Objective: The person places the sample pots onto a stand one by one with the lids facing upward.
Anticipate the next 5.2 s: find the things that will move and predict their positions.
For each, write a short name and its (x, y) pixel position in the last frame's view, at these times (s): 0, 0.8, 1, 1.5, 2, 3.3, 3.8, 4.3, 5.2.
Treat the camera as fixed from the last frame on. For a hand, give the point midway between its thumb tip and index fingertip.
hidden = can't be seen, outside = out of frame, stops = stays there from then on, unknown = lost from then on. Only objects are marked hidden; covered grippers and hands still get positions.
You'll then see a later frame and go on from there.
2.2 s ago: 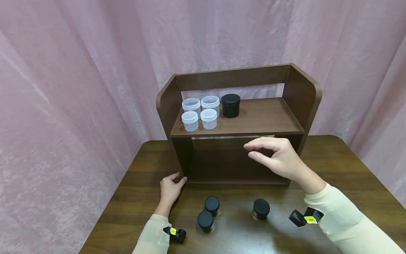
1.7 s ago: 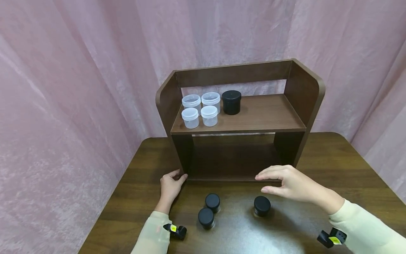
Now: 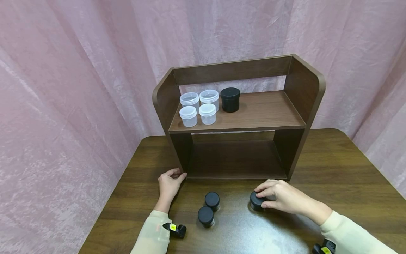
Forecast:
small black lidded pot: (257, 200) (243, 194) (241, 193) (239, 192) (237, 192) (238, 188) (238, 178) (239, 168) (239, 133)
right hand: (256, 200) (242, 194) (239, 194) (236, 194) (236, 193) (237, 186) (238, 177) (240, 167) (240, 131)

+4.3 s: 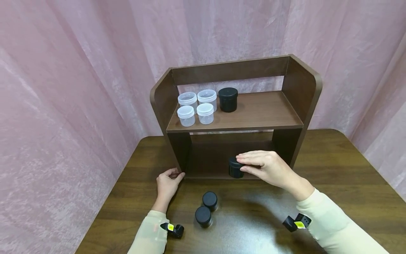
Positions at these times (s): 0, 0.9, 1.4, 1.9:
small black lidded pot: (237, 167) (236, 132) (236, 116) (231, 115)
right hand: (237, 166) (237, 131) (236, 113) (231, 112)

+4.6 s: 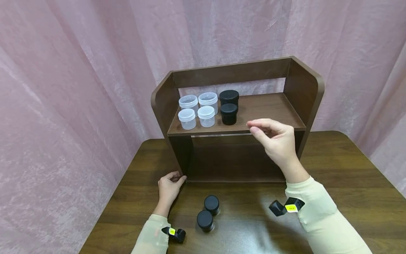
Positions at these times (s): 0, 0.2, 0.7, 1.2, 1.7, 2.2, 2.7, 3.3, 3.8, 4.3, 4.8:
small black lidded pot: (212, 205) (212, 205) (212, 205) (212, 205) (212, 205) (212, 205) (214, 202) (221, 197) (224, 195) (225, 192) (225, 196)
right hand: (248, 127) (244, 150) (239, 163) (226, 177) (215, 194) (209, 204) (211, 201) (218, 196) (221, 193) (220, 190) (220, 190)

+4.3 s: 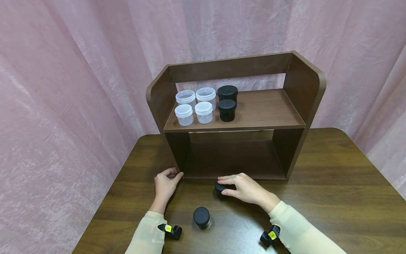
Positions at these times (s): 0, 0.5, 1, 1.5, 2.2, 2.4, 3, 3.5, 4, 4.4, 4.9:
small black lidded pot: (222, 190) (222, 194) (222, 193) (222, 192) (222, 188) (222, 186) (231, 176) (245, 159) (250, 145) (254, 124) (251, 111)
right hand: (217, 187) (217, 188) (218, 187) (218, 187) (218, 183) (219, 181) (229, 171) (244, 156) (252, 142) (254, 122) (249, 107)

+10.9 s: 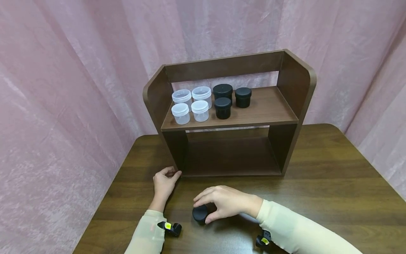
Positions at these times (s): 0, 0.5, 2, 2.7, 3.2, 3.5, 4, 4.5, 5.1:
small black lidded pot: (200, 214) (201, 215) (226, 204) (229, 202) (228, 202) (228, 204) (228, 204) (228, 200) (230, 193)
right hand: (198, 214) (197, 215) (223, 204) (226, 203) (225, 202) (225, 201) (225, 200) (225, 197) (227, 190)

